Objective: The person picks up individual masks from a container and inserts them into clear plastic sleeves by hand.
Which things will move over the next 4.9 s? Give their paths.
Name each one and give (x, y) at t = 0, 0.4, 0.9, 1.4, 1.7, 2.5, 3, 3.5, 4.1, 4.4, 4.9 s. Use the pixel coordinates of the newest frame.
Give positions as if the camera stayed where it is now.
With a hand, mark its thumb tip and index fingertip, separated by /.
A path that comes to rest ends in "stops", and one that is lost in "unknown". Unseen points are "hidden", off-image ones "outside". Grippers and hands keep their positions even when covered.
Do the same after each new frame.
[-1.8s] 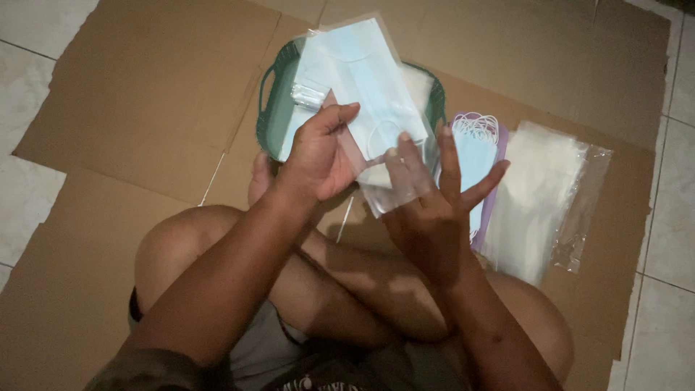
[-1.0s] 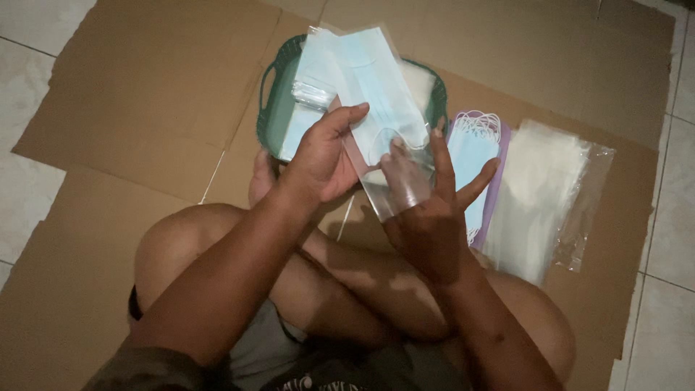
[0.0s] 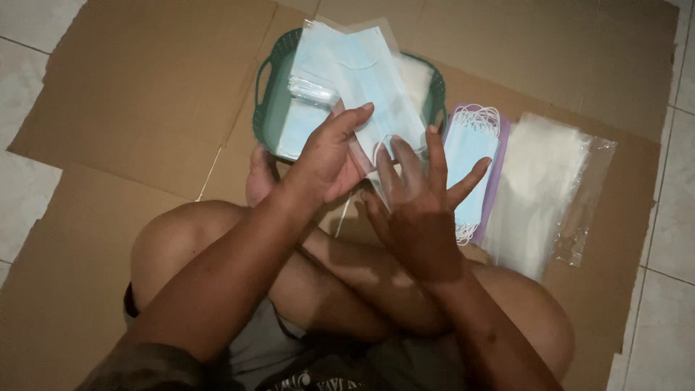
light blue face mask: (378, 96) (371, 106) (376, 107) (363, 103) (362, 102) (359, 104) (362, 98) (332, 78) (352, 68) (362, 71) (359, 94)
clear plastic sleeve: (382, 113) (375, 121) (379, 125) (371, 118) (370, 119) (368, 119) (371, 115) (350, 94) (365, 87) (371, 87) (338, 78)
left hand: (371, 107)/(379, 88) (362, 100)/(360, 90) (365, 94)/(365, 87) (350, 88)/(365, 84) (357, 92)/(374, 86) (358, 100)/(363, 94) (357, 97)/(369, 91) (331, 80)/(338, 66) (367, 103)/(369, 79) (378, 107)/(377, 81) (330, 76)/(329, 57)
right hand: (368, 188)/(381, 155) (359, 198)/(369, 164) (366, 194)/(369, 155) (371, 189)/(377, 153) (366, 191)/(374, 153) (370, 199)/(377, 158) (472, 172)/(470, 166) (423, 169)/(422, 163) (417, 158)/(415, 152) (414, 160)/(414, 165) (423, 181)/(423, 188)

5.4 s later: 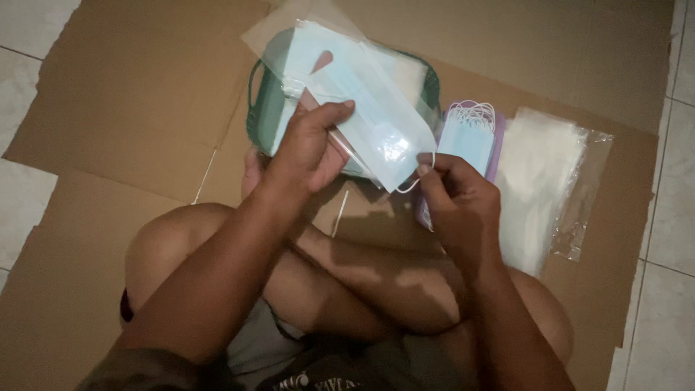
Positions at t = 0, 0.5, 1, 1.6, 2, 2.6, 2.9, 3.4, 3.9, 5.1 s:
light blue face mask: (370, 117) (376, 122) (377, 123) (392, 124) (388, 121) (387, 126) (393, 128) (390, 126) (393, 131) (378, 114)
clear plastic sleeve: (344, 93) (354, 98) (360, 104) (372, 105) (369, 103) (369, 108) (376, 112) (373, 110) (376, 113) (361, 98)
left hand: (350, 98)/(344, 63) (381, 125)/(378, 101) (382, 125)/(382, 103) (394, 136)/(395, 112) (403, 148)/(403, 124) (403, 134)/(402, 114) (394, 129)/(396, 117) (403, 133)/(405, 122) (409, 139)/(412, 134) (381, 114)/(383, 101)
right hand: (428, 170)/(423, 161) (429, 173)/(415, 165) (409, 166)/(415, 167) (410, 163)/(414, 158) (410, 154)/(422, 143) (436, 151)/(427, 157) (420, 157)/(421, 161) (429, 151)/(429, 165) (430, 146)/(428, 152) (423, 156)/(417, 143)

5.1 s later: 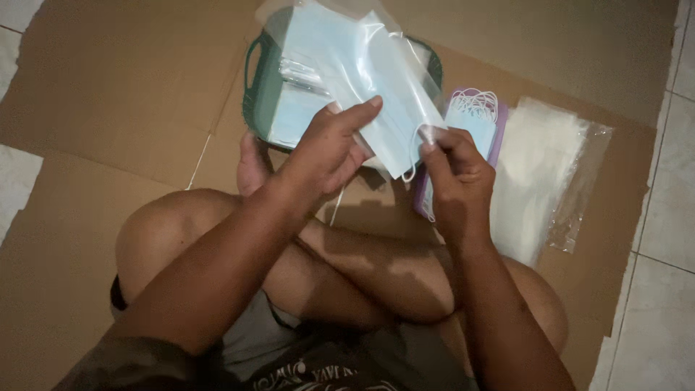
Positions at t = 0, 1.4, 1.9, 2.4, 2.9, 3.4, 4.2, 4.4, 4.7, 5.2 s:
clear plastic sleeve: (366, 83) (367, 94) (370, 90) (381, 95) (386, 95) (380, 98) (381, 92) (382, 93) (376, 92) (385, 93)
left hand: (386, 99)/(387, 87) (386, 123)/(386, 90) (370, 97)/(373, 85) (378, 117)/(382, 85) (382, 122)/(388, 87) (384, 127)/(383, 91) (391, 141)/(402, 98) (387, 145)/(397, 93) (383, 138)/(389, 91) (388, 140)/(401, 101)
right hand: (428, 144)/(422, 131) (404, 163)/(406, 146) (394, 169)/(380, 161) (393, 173)/(382, 146) (394, 166)/(393, 134) (397, 164)/(392, 139) (419, 187)/(400, 129) (410, 170)/(403, 128) (420, 179)/(401, 142) (411, 168)/(392, 138)

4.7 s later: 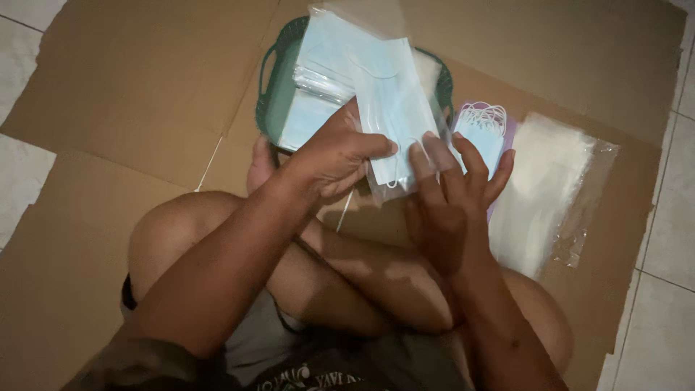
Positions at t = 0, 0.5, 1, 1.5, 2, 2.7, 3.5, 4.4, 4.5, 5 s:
light blue face mask: (393, 109) (400, 104) (374, 92) (392, 87) (391, 83) (392, 91) (364, 78) (411, 136) (409, 140) (403, 176)
clear plastic sleeve: (391, 102) (400, 103) (374, 93) (393, 98) (394, 103) (398, 113) (374, 99) (410, 162) (411, 166) (410, 196)
left hand: (396, 147)/(404, 101) (401, 149)/(416, 111) (383, 134)/(383, 89) (394, 136)/(394, 96) (392, 127)/(396, 108) (400, 111)/(399, 95) (365, 100)/(366, 85) (395, 131)/(390, 132) (394, 123)/(389, 123) (405, 132)/(401, 106)
right hand: (431, 188)/(414, 151) (422, 177)/(406, 147) (433, 180)/(413, 167) (406, 190)/(394, 153) (391, 201)/(399, 151) (387, 193)/(391, 143) (457, 202)/(451, 176) (440, 160)/(436, 162) (437, 161)/(433, 164) (426, 153)/(424, 156)

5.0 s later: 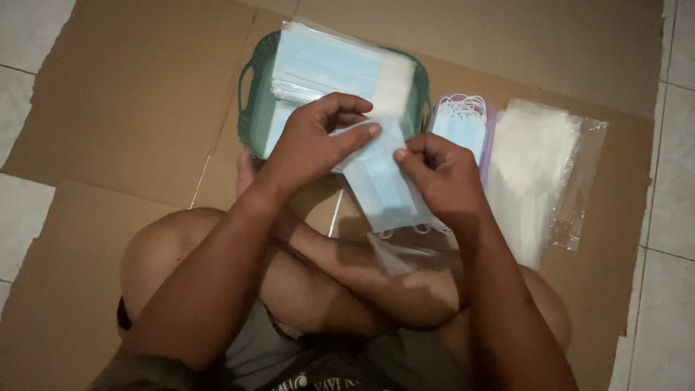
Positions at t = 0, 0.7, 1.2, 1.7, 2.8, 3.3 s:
light blue face mask: (381, 176) (394, 158) (387, 164) (392, 185) (390, 207) (398, 159)
clear plastic sleeve: (390, 195) (395, 152) (390, 153) (395, 169) (386, 199) (382, 158)
left hand: (375, 133)/(369, 108) (378, 157)/(389, 156) (374, 136)/(382, 125) (377, 130)/(378, 115) (374, 168)/(361, 173) (347, 138)/(345, 136)
right hand: (402, 151)/(402, 154) (402, 150)/(406, 140) (449, 136)/(447, 129) (425, 151)/(430, 140) (387, 179)/(390, 189) (455, 134)/(455, 132)

